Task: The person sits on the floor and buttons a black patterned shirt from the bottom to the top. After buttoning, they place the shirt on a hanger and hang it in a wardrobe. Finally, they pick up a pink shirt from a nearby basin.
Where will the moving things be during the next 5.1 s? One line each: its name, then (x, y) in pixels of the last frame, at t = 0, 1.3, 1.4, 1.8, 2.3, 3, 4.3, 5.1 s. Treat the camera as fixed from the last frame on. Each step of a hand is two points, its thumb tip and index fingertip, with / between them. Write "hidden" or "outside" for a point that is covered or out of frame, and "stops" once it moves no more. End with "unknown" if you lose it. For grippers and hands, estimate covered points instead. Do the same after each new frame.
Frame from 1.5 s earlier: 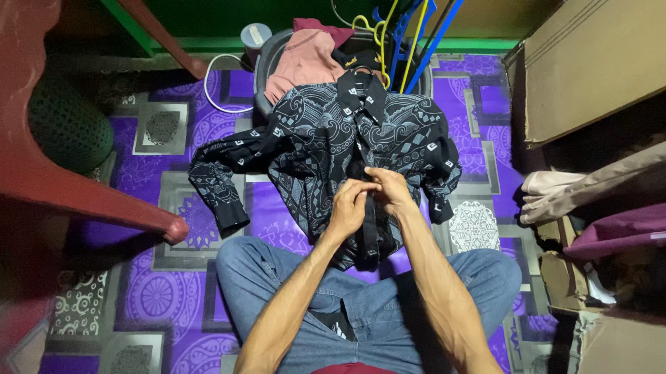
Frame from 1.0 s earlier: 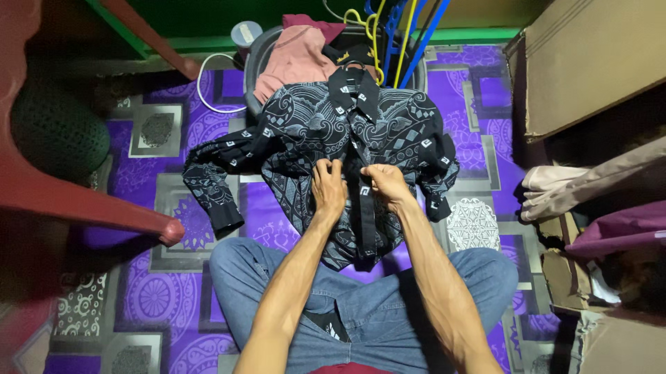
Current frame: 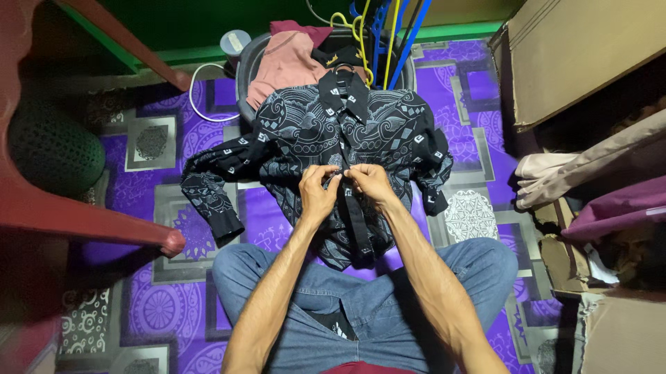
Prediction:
left hand: (338, 176)/(336, 168) (339, 172)/(339, 167) (339, 170)/(339, 167) (341, 166)/(341, 165) (342, 166)/(343, 166) (341, 170)/(339, 166) (332, 108)/(327, 107) (316, 123)/(309, 126)
right hand: (349, 172)/(347, 175) (346, 173)/(348, 172) (346, 173)/(350, 172) (341, 174)/(346, 171) (345, 176)/(351, 172) (352, 172)/(352, 173) (338, 155)/(350, 167) (330, 209)/(347, 204)

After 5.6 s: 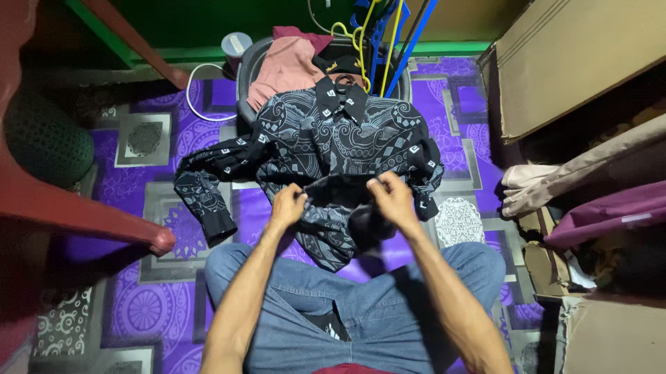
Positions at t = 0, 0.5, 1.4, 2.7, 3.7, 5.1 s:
black patterned shirt: (338, 164) (337, 165) (340, 165) (343, 178) stops
left hand: (306, 194)/(300, 190) (291, 141)/(287, 143) (308, 169)/(303, 164) (332, 213)/(328, 206) (327, 213)/(328, 202) (344, 215)/(347, 214)
right hand: (371, 182)/(378, 188) (391, 200)/(403, 194) (379, 223)/(391, 206) (360, 202)/(360, 207) (361, 209)/(355, 208) (350, 224)/(348, 222)

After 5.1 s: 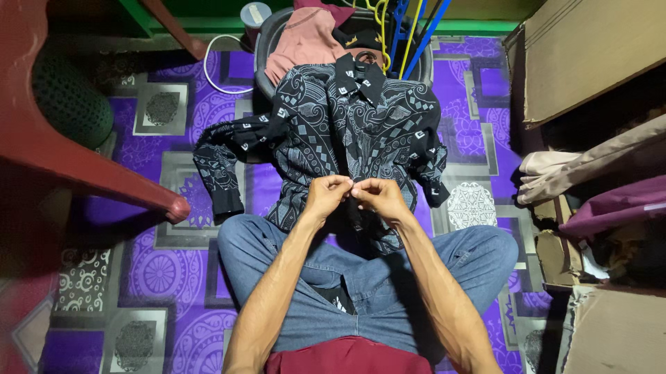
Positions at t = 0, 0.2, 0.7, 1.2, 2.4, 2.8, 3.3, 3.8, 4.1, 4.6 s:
left hand: (350, 182)/(353, 183) (352, 187)/(351, 182) (349, 190)/(348, 182) (350, 189)/(350, 188) (345, 184)/(345, 186) (341, 183)/(347, 184) (353, 190)/(356, 186) (346, 191)/(340, 188) (361, 183)/(352, 181) (330, 178)/(333, 174)
right hand: (355, 192)/(353, 190) (356, 193)/(353, 189) (356, 193)/(361, 188) (356, 190)/(361, 186) (354, 180)/(355, 185) (360, 184)/(366, 180) (360, 184)/(359, 189) (384, 175)/(381, 180) (389, 166)/(386, 170) (384, 168)/(383, 170)

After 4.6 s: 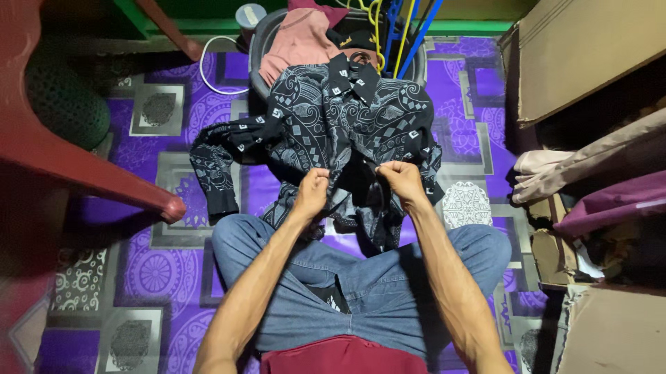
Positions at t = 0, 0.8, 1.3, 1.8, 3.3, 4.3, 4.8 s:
left hand: (325, 180)/(328, 176) (318, 173)/(312, 172) (344, 177)/(347, 179) (345, 179)/(348, 180) (346, 174)/(349, 177) (342, 181)/(339, 183) (338, 199)/(332, 196)
right hand: (379, 169)/(378, 171) (358, 174)/(356, 175) (353, 174)/(354, 175) (356, 179)/(354, 176) (347, 182)/(352, 178) (356, 184)/(366, 170) (349, 195)/(351, 191)

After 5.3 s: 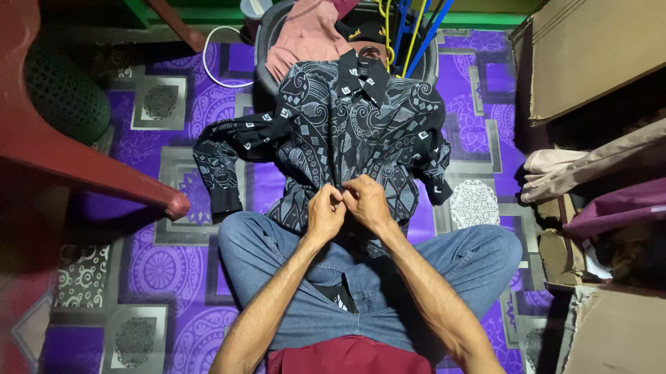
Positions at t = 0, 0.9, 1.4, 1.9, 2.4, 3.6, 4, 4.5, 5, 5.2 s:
black patterned shirt: (352, 145) (342, 139) (340, 134) (347, 96) (345, 108) (350, 125) (349, 130) (355, 135) stops
left hand: (342, 201)/(337, 197) (339, 93)/(334, 94) (335, 77)/(334, 79) outside (340, 31)/(339, 33) (314, 154)/(309, 154) (304, 132)/(305, 138) (319, 174)/(313, 173) (317, 188)/(304, 191) (321, 169)/(305, 165)
right hand: (346, 191)/(345, 183) (384, 86)/(392, 75) (376, 81)/(378, 68) outside (384, 21)/(387, 8) (397, 111)/(401, 114) (376, 144)/(387, 135) (375, 167)/(379, 160) (344, 205)/(346, 200) (343, 193)/(344, 187)

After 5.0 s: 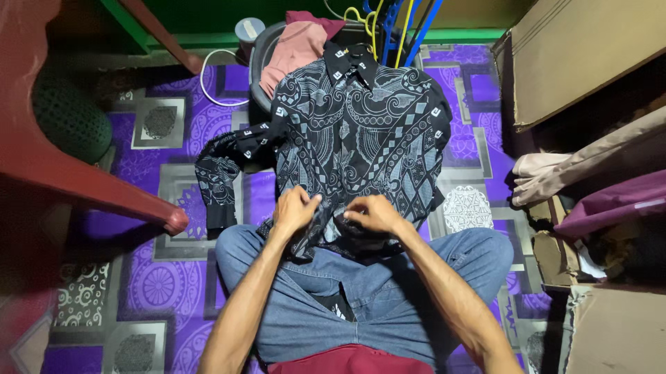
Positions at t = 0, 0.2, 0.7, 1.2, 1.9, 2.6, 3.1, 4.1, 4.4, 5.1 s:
black patterned shirt: (352, 149) (349, 150) (347, 150) (346, 145) (348, 148) (347, 148) (348, 146) (340, 111) (344, 116) (347, 123)
left hand: (318, 200)/(306, 203) (321, 181)/(306, 178) (324, 171)/(321, 173) (322, 167)/(318, 167) (319, 168)/(314, 167) (316, 165)/(312, 163) (324, 132)/(318, 129) (320, 80)/(316, 78) (326, 94)/(322, 96) (358, 140)/(340, 143)
right hand: (346, 215)/(347, 209) (345, 203)/(345, 197) (351, 177)/(353, 169) (332, 163)/(331, 155) (355, 154)/(352, 155) (346, 163)/(360, 163) (359, 131)/(358, 136) (353, 82)/(366, 78) (351, 153)/(366, 144) (408, 126)/(409, 131)

